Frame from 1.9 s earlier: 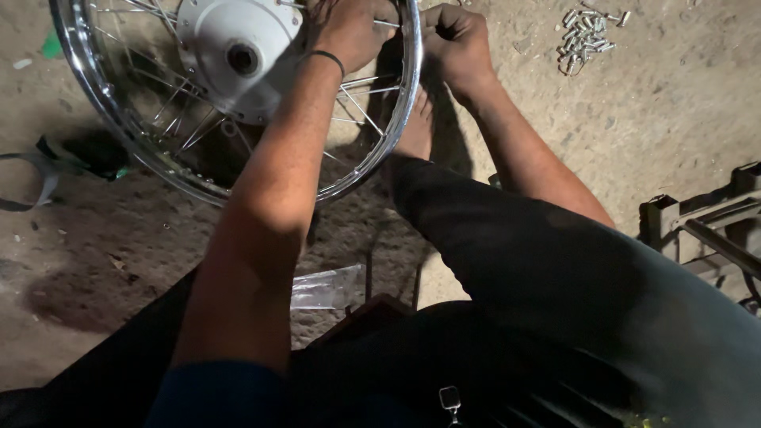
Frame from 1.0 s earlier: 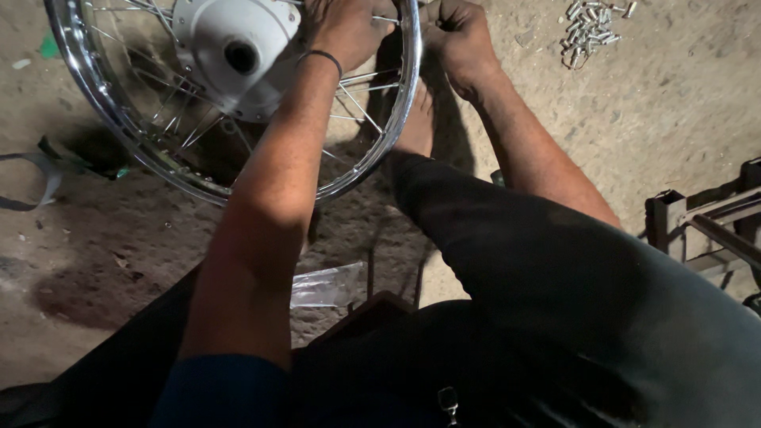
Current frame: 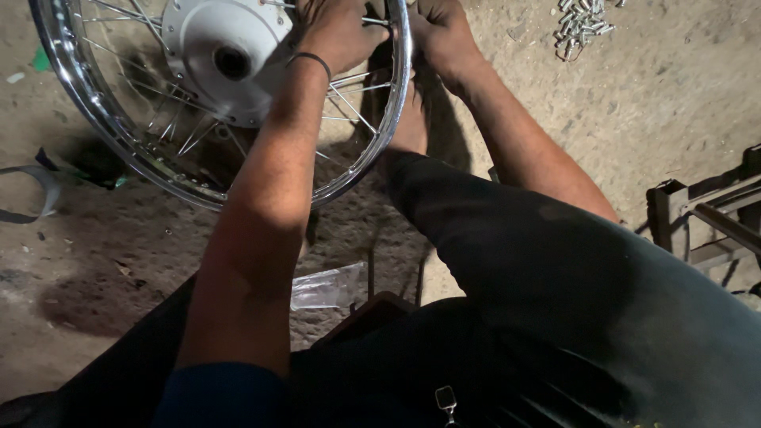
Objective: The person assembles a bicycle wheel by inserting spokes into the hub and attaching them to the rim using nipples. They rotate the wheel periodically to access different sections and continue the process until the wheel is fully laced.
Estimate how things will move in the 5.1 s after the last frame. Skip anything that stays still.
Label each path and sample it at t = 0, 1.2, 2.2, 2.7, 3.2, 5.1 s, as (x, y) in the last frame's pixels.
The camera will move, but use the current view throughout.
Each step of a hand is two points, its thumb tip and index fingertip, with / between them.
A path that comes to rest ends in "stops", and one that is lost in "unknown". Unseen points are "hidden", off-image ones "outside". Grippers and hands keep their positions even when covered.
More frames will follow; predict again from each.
chrome spoked wheel with silver hub: (225, 55) (230, 55) (236, 57) (263, 99) (286, 108) hidden
right hand: (400, 6)/(399, 35) (413, 2)/(423, 32) (496, 4)/(499, 6) (594, 56)/(602, 42) (596, 72)/(600, 68) unknown

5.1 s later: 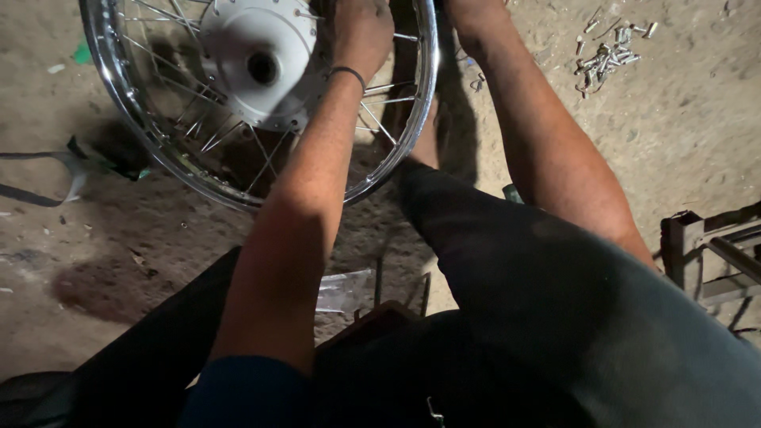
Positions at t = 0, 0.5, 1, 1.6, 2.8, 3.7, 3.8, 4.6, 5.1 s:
chrome spoked wheel with silver hub: hidden hidden (236, 57) (229, 63) (224, 85) (227, 74) (226, 72) (218, 63) (217, 68)

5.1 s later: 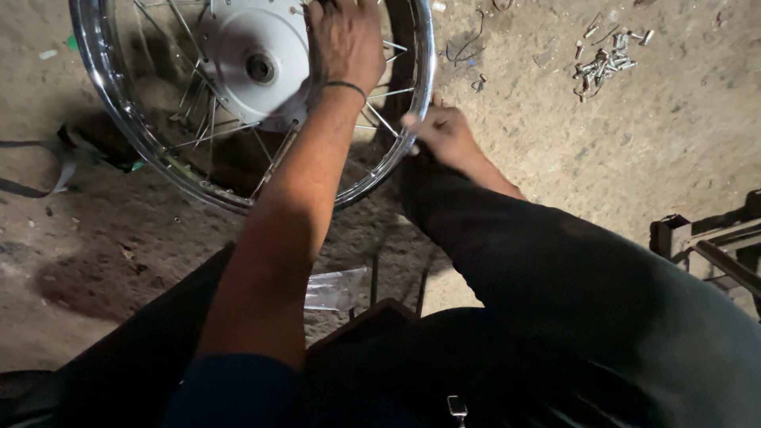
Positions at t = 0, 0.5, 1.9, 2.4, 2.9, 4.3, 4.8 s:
left hand: (361, 21)/(363, 4) (409, 34)/(402, 20) (416, 32)/(409, 20) (411, 29)/(409, 21) (407, 33)/(403, 29) (414, 42)/(406, 42) (387, 17)/outside
right hand: (414, 118)/(418, 134) (581, 51)/(595, 45) (440, 35)/(432, 27) (431, 43)/(435, 14) (414, 61)/(424, 36) (415, 80)/(424, 50) (413, 84)/(426, 52)

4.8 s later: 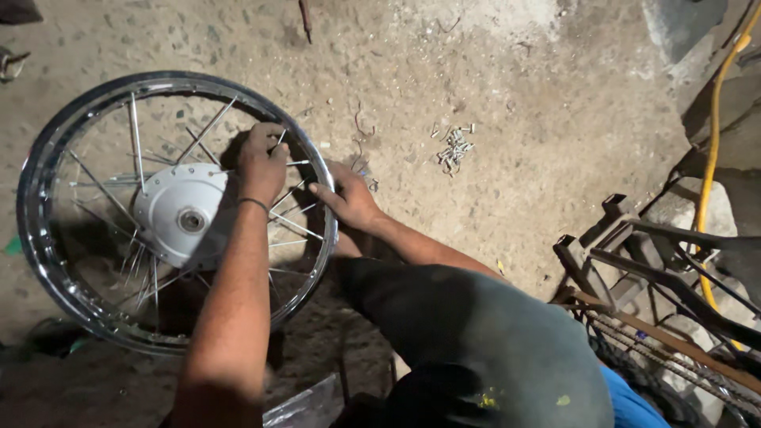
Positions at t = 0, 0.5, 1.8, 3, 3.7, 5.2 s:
left hand: (284, 146)/(277, 129) (285, 150)/(278, 131) (270, 142)/(270, 122) (274, 134)/(275, 113) (287, 123)/(275, 122) (277, 130)/(269, 130)
right hand: (316, 185)/(319, 161) (655, 37)/(620, 0) (424, 130)/(428, 122) (264, 107)/(261, 98) (296, 101)/(287, 88) outside

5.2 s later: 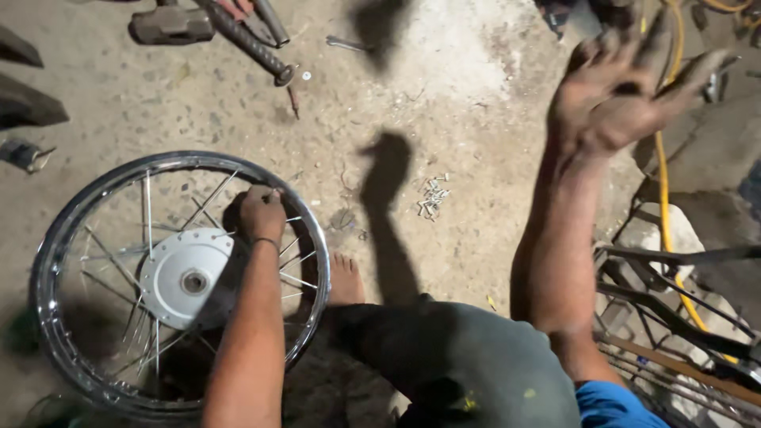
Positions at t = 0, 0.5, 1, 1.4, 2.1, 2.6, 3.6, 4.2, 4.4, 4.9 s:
chrome spoked wheel with silver hub: (182, 281) (180, 286) (184, 283) (188, 282) (193, 274) (194, 279) (198, 285) stops
left hand: (278, 190)/(271, 190) (274, 191)/(272, 195) (274, 201)/(271, 204) (264, 200)/(269, 199) (278, 196)/(278, 196) (280, 196)/(282, 201) (184, 312)/(177, 315) (159, 300)/(146, 300) (152, 301)/(144, 304) (252, 231)/(243, 220)

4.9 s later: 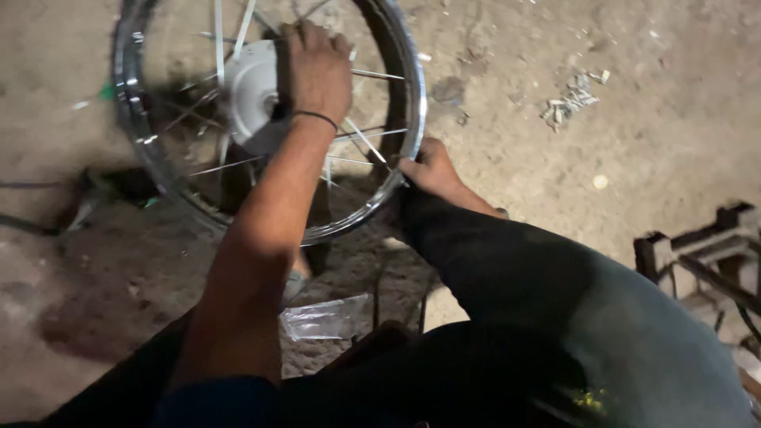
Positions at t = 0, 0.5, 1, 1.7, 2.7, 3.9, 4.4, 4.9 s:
left hand: (336, 57)/(330, 39) (354, 63)/(362, 26) (383, 80)/(390, 78) (388, 77)/(390, 77) (395, 79)/(391, 75) (393, 71)/(388, 73) (393, 78)/(383, 72) (367, 41)/(365, 27)
right hand: (402, 162)/(401, 159) (513, 105)/(520, 106) (550, 107)/(557, 100) (508, 94)/(508, 80) (413, 76)/(410, 76) (406, 62)/(407, 81) (457, 79)/(458, 83) (555, 100)/(561, 88)

